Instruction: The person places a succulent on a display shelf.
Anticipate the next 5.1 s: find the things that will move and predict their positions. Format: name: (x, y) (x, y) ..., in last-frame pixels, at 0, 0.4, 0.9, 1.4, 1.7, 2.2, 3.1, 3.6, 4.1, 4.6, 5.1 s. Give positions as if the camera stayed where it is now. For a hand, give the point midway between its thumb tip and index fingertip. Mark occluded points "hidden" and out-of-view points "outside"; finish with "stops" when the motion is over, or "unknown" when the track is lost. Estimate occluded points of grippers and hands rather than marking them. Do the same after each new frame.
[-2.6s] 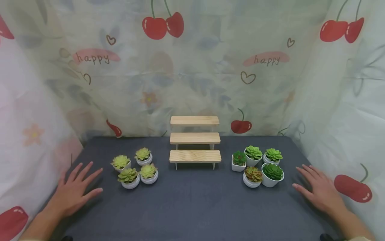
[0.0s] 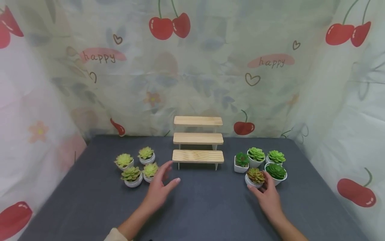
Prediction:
reddish-green succulent in round white pot: (255, 178) (255, 178) (256, 179) (254, 176) (252, 170) (246, 159) (228, 127) (223, 116) (217, 113) stops
left hand: (177, 167) (179, 158) (179, 154) stops
right hand: (254, 175) (254, 172) (253, 174) (250, 170) (249, 163) (242, 155) (225, 127) (221, 115) (215, 111) (213, 114) (216, 116)

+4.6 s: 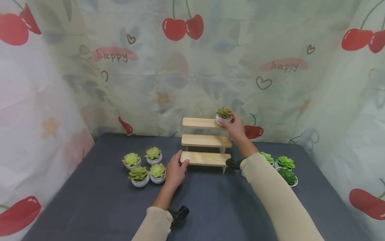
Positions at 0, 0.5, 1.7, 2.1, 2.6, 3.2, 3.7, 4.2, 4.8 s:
right hand: (222, 116) (225, 118) (234, 134) (234, 144) (236, 166) (248, 173) (254, 170) (250, 167) (247, 165)

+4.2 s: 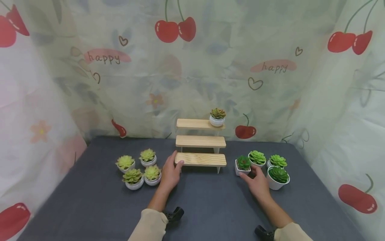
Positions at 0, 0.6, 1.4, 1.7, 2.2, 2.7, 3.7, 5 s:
green succulent in square white pot: (243, 166) (242, 165) (241, 164) (240, 160) (238, 152) (232, 142) (221, 136) (218, 134)
right hand: (244, 167) (241, 164) (243, 163) (242, 159) (238, 151) (232, 142) (224, 136) (222, 138)

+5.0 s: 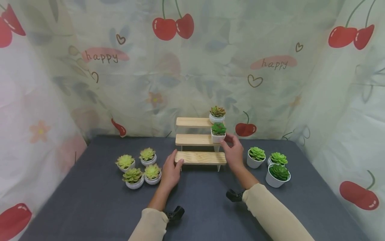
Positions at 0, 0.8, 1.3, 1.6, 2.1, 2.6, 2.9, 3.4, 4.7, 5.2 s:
bright green succulent in tall white pot: (256, 157) (256, 157) (256, 157) (256, 157) (256, 157) (256, 157) (256, 157) (256, 156) (249, 156) (246, 158)
dark green succulent in wide white pot: (278, 175) (278, 175) (278, 175) (278, 175) (282, 176) (287, 178) stops
right hand: (222, 136) (225, 148) (234, 155) (242, 159) (251, 163) (258, 162) (258, 160) (257, 153) (250, 152) (246, 153)

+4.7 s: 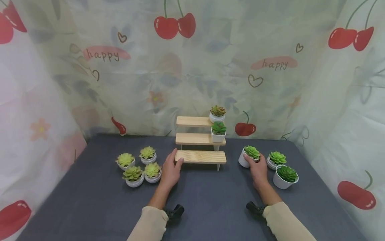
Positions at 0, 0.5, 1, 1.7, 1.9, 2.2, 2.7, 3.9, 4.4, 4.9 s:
bright green succulent in tall white pot: (249, 156) (246, 157) (240, 154) (228, 153) (225, 153) (224, 152) (220, 151) stops
right hand: (250, 152) (246, 152) (241, 151) (226, 151) (224, 151) (222, 151) (219, 150) (219, 153) (220, 154) (227, 155)

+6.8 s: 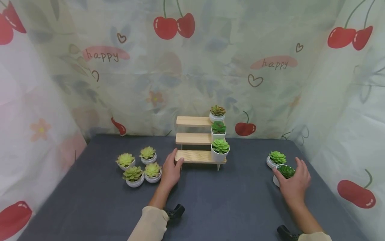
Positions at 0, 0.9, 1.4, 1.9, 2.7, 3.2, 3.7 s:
dark green succulent in wide white pot: (285, 176) (282, 176) (273, 175) (262, 178) (232, 182) (211, 175) (202, 168)
right hand: (282, 162) (282, 167) (271, 169) (259, 172) (229, 176) (210, 170) (201, 164)

